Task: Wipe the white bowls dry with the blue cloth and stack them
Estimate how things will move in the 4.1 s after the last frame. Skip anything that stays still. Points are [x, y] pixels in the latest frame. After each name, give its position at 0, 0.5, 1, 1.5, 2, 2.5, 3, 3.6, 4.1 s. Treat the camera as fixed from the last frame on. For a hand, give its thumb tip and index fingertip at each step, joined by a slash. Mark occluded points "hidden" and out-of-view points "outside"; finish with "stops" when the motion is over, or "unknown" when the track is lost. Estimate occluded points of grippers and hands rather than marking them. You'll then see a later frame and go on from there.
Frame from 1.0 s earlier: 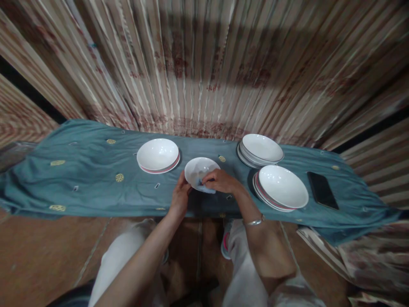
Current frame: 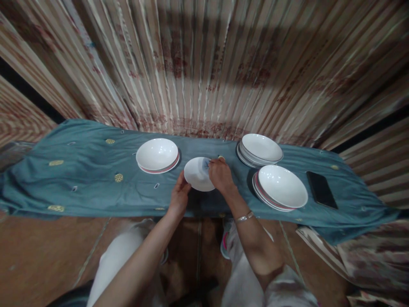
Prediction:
light blue cloth: [206, 165] [199, 159] [185, 166] [191, 179] [201, 181] [199, 172] [191, 172] [196, 184] [207, 183]
right hand: [210, 167]/[208, 171] [204, 161]/[199, 161] [192, 168]/[183, 165] [194, 182]/[189, 184] [206, 184]/[204, 184] [203, 173]/[201, 173] [193, 178]/[189, 173] [198, 186]/[199, 190] [210, 186]/[210, 186]

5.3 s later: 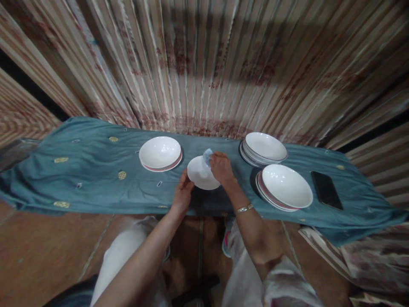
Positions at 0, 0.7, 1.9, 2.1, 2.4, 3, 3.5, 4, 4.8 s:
light blue cloth: [208, 158] [188, 162] [201, 171] [198, 169] [194, 173] [209, 181] [228, 167] [228, 165] [228, 163]
left hand: [196, 181]/[191, 167] [195, 182]/[192, 168] [196, 182]/[191, 167] [195, 182]/[191, 167] [195, 182]/[190, 167] [196, 181]/[189, 166] [206, 186]/[203, 173] [211, 189]/[216, 189] [207, 178]/[212, 178]
right hand: [212, 160]/[209, 161] [192, 171]/[186, 162] [207, 175]/[204, 176] [204, 176]/[199, 171] [197, 180]/[191, 178] [210, 181]/[208, 183] [233, 165]/[230, 169] unknown

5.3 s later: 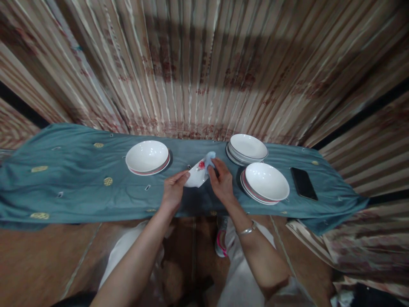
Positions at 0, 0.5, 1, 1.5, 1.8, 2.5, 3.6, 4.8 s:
small white bowl with red flowers: [197, 173] [196, 174] [194, 174] [191, 174] [189, 176] [189, 180] stops
light blue cloth: [210, 160] [198, 163] [196, 158] [199, 163] [197, 164] [203, 171] [194, 188] [180, 174]
left hand: [191, 172]/[190, 172] [190, 173]/[189, 171] [186, 171]/[187, 171] [180, 169]/[183, 165] [177, 171]/[181, 166] [176, 175]/[181, 169] [176, 176]/[183, 167] [171, 179]/[175, 178]
right hand: [210, 167]/[208, 159] [195, 178]/[188, 166] [196, 166]/[191, 157] [201, 157]/[195, 158] [200, 159]/[194, 162] [203, 175]/[201, 168] [190, 206]/[187, 188] [174, 189]/[171, 188]

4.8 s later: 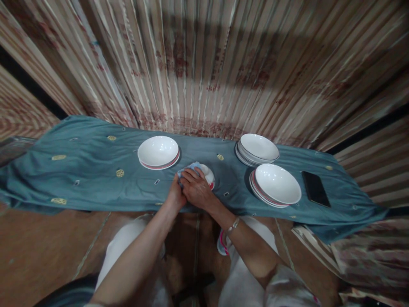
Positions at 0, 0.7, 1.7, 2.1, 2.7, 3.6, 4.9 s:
light blue cloth: [189, 171] [189, 167] [191, 163] [200, 164] [210, 168] [206, 188] [190, 175]
left hand: [179, 175]/[184, 173] [179, 174]/[188, 169] [179, 173]/[189, 167] stops
right hand: [182, 185]/[179, 183] [179, 176]/[179, 176] [195, 161]/[192, 166] [204, 159]/[200, 166] [210, 170]/[209, 165] [201, 204]/[206, 185] [185, 191]/[180, 185]

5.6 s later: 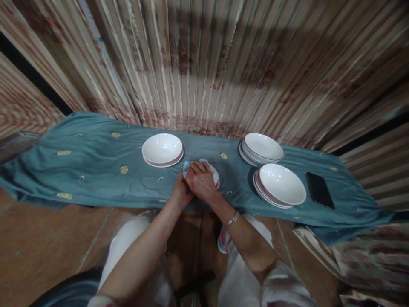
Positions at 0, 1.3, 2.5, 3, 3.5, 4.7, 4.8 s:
light blue cloth: [192, 166] [207, 165] [201, 169] [207, 166] [207, 175] [199, 166] [202, 165]
right hand: [187, 174]/[186, 173] [208, 169]/[206, 163] [202, 176]/[200, 169] [208, 171]/[207, 167] [208, 180]/[204, 176] [201, 166]/[201, 162] [204, 167]/[205, 161]

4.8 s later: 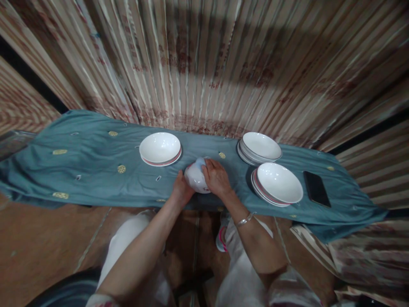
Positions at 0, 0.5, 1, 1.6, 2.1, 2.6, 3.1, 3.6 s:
small white bowl with red flowers: [200, 177] [200, 177] [201, 176] [203, 169] [205, 166] [212, 171] [215, 174] [213, 174]
light blue cloth: [200, 165] [207, 169] [204, 174] [214, 170] [225, 166] [229, 161] [227, 162] [213, 160]
left hand: [182, 170]/[193, 165] [183, 169]/[193, 164] [186, 168]/[197, 163] [206, 170]/[201, 165] [214, 180]/[216, 175] [213, 188]/[223, 188] [218, 191]/[208, 164] [216, 191]/[199, 166]
right hand: [202, 166]/[203, 160] [208, 176]/[210, 169] [205, 179]/[206, 175] [214, 172]/[212, 167] [226, 164]/[221, 167] [232, 165]/[228, 169] [230, 164]/[228, 164] [216, 158]/[212, 155]

